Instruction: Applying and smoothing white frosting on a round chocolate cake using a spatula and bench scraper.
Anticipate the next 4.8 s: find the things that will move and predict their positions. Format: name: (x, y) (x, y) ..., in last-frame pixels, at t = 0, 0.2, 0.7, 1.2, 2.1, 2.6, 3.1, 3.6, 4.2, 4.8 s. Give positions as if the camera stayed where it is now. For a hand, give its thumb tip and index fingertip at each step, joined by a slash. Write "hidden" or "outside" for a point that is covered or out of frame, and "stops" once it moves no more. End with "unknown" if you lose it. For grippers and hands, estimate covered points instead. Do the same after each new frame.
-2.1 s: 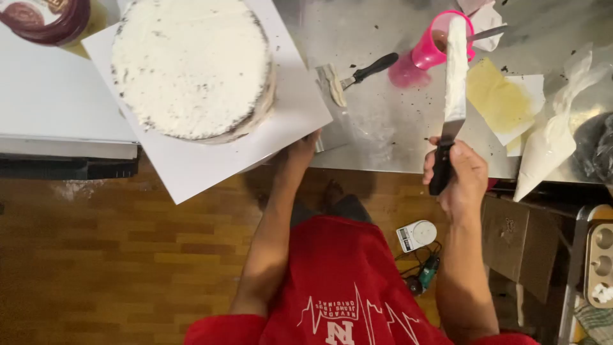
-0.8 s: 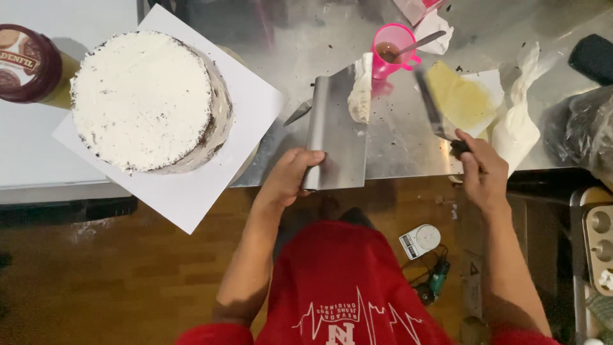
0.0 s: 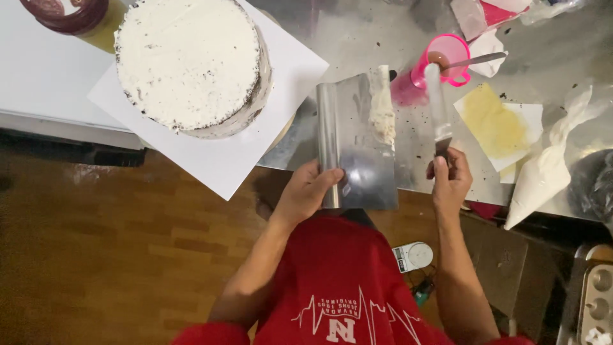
steel bench scraper with rolled handle: (357, 142) (353, 140) (370, 130) (367, 142) (260, 192) (148, 204) (148, 189) (178, 200) (168, 166) (165, 182)
large offset spatula with black handle: (441, 132) (441, 123) (435, 121) (429, 120) (334, 155) (267, 130) (252, 141) (231, 153) (226, 151) (238, 195)
left hand: (337, 172)/(342, 179) (335, 171)/(340, 176) (362, 166)/(372, 170) (343, 174)/(344, 162) (260, 216)/(250, 194) (177, 221)/(184, 205) (172, 212)/(178, 195) (185, 223)/(186, 207) (184, 194)/(188, 182) (166, 214)/(171, 201)
right hand: (439, 157)/(438, 151) (441, 148)/(443, 143) (399, 129)/(406, 129) (428, 137)/(431, 119) (362, 155)/(352, 136) (293, 141)/(283, 125) (280, 160)/(267, 143) (260, 175)/(239, 155) (246, 190)/(244, 166) (259, 210)/(248, 190)

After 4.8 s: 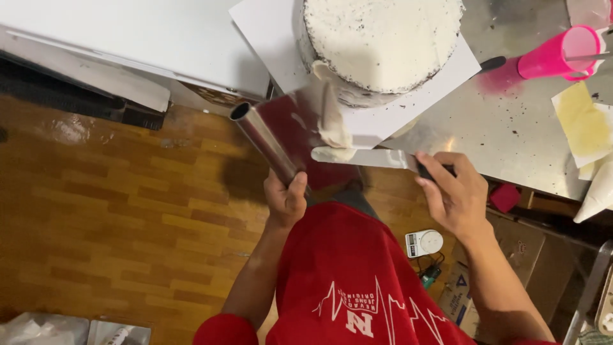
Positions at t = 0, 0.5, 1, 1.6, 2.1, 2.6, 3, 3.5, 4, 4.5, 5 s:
steel bench scraper with rolled handle: (297, 139) (280, 153) (283, 144) (297, 138) (279, 143) (267, 140) (267, 143) (396, 156) (451, 151) (482, 123) (541, 116)
large offset spatula with black handle: (397, 159) (432, 133) (449, 115) (399, 135) (391, 97) (374, 116) (418, 94) (495, 137) outside (567, 90) (536, 99)
left hand: (298, 174)/(299, 161) (295, 184)/(296, 174) (293, 177)/(293, 159) (305, 171)/(310, 158) (289, 175)/(293, 154) (279, 171)/(285, 155) (280, 175)/(284, 160) (367, 184)/(373, 176) (421, 178)/(427, 181) (463, 157)/(467, 163) (515, 154)/(519, 159)
right hand: (419, 176)/(421, 153) (438, 152)/(438, 131) (453, 144)/(454, 121) (427, 168)/(429, 134) (449, 141)/(444, 104) (415, 154)/(410, 126) (467, 147)/(461, 123) (479, 150)/(473, 135) (581, 150)/(597, 139) (516, 128)/(538, 106) (497, 120)/(518, 101)

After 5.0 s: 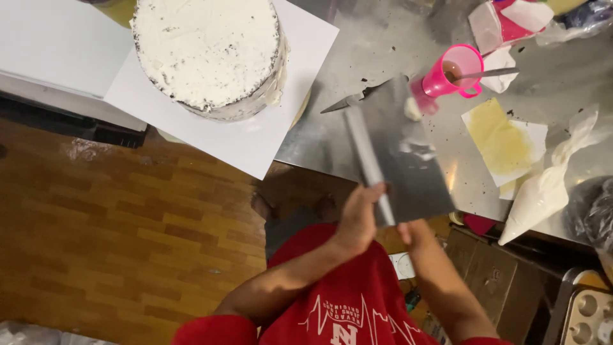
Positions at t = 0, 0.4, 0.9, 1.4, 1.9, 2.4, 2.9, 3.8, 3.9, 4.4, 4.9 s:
white-frosted round cake on square white board: (209, 50) (209, 50) (219, 63) (217, 62) (214, 61) (205, 61) (205, 61) (211, 59) (204, 60) (221, 61) (217, 63)
steel bench scraper with rolled handle: (400, 153) (448, 106) (395, 55) (347, 61) (307, 59) (302, 73) (305, 85) (298, 100) (296, 99) (296, 107) (294, 104)
large offset spatula with black handle: (384, 137) (368, 142) stops
left hand: (375, 189)/(390, 193) (309, 153)/(339, 177) (198, 172)/(219, 166) (162, 152)/(174, 150) (158, 152)/(169, 141) (174, 158)/(197, 153) (197, 161)/(205, 159) (207, 165)/(215, 159) (210, 170)/(220, 163) (184, 161)/(200, 153) (192, 157)/(198, 154)
right hand: (402, 150)/(415, 133) (393, 134)/(409, 126) (376, 93)/(388, 81) (341, 104)/(350, 88) (309, 102)/(315, 81) (302, 117)/(307, 96) (299, 129)/(306, 112) (287, 143)/(298, 128) (287, 143)/(299, 130) (282, 149)/(294, 134) (282, 147)/(294, 132)

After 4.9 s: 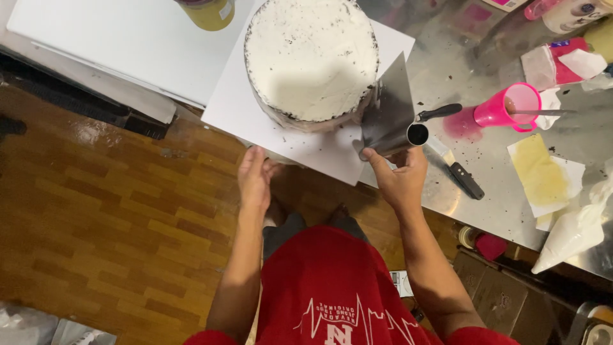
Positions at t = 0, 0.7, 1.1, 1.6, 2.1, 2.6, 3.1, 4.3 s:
steel bench scraper with rolled handle: (390, 111) (393, 115) (389, 116) (385, 118) (383, 120) (381, 117) (377, 120) (383, 124)
left hand: (260, 148)/(265, 147) (263, 156)/(277, 154) (268, 152)/(279, 141) (247, 145)/(262, 145) (264, 149)/(271, 144) (270, 152)/(277, 147) (291, 176)/(297, 170) (268, 149)/(276, 149)
right hand: (367, 151)/(383, 138) (370, 153)/(383, 142) (367, 156)/(378, 146) (364, 157)/(375, 148) (361, 159)/(373, 148) (359, 158)/(371, 146) (357, 158)/(370, 145) (362, 163)/(374, 151)

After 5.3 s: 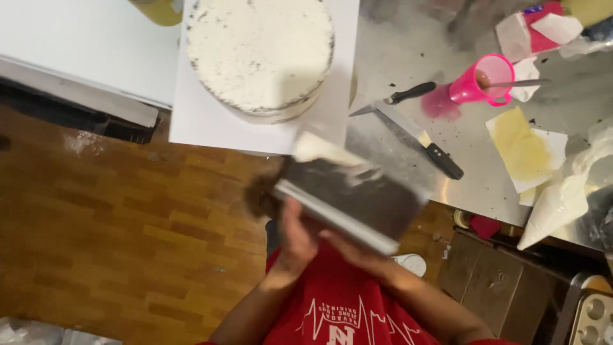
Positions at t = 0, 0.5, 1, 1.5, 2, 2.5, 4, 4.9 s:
white-frosted round cake on square white board: (261, 52) (261, 52) (261, 52) (261, 58) (273, 62) stops
steel bench scraper with rolled handle: (350, 194) (272, 184) (276, 194) (269, 197) (269, 197) (267, 195) (277, 205) (265, 206)
large offset spatula with black handle: (422, 139) (448, 153) (346, 159) (331, 117) (335, 155) (351, 126) (351, 140) (342, 109)
left hand: (311, 212)/(303, 193) (216, 171)/(238, 157) (243, 179)/(247, 166) (242, 178)/(257, 155) (245, 178)/(260, 156) (242, 178)/(257, 156) (254, 189)/(272, 165) (238, 187)/(254, 165)
right hand: (327, 236)/(334, 206) (440, 155)/(452, 143) (370, 170)/(363, 152) (359, 136)/(352, 117) (364, 166)/(353, 149) (376, 140)/(369, 124) (372, 154)/(367, 136) (369, 129)/(364, 112)

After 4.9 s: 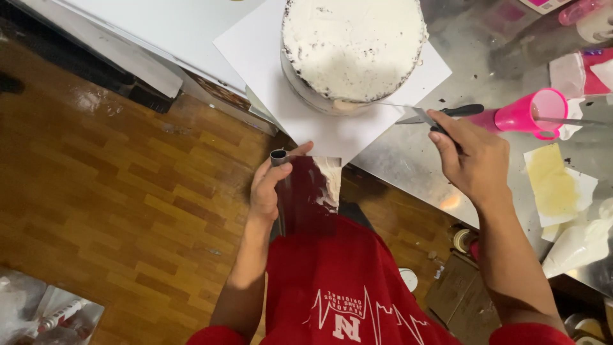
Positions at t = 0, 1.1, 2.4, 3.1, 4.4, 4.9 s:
steel bench scraper with rolled handle: (309, 192) (319, 191) (316, 194) (315, 197) (315, 194) (322, 194)
large offset spatula with black handle: (412, 108) (404, 117) (408, 118) (405, 172) stops
left hand: (287, 168)/(304, 149) (301, 163)/(315, 145) (297, 167)/(312, 147) (291, 163)/(309, 147) (290, 159)/(307, 144) (297, 161)/(307, 150)
right hand: (431, 133)/(431, 115) (431, 140)/(431, 119) (430, 142)/(431, 123) (432, 183)/(429, 164) (430, 184)/(431, 163) (419, 185)/(424, 165)

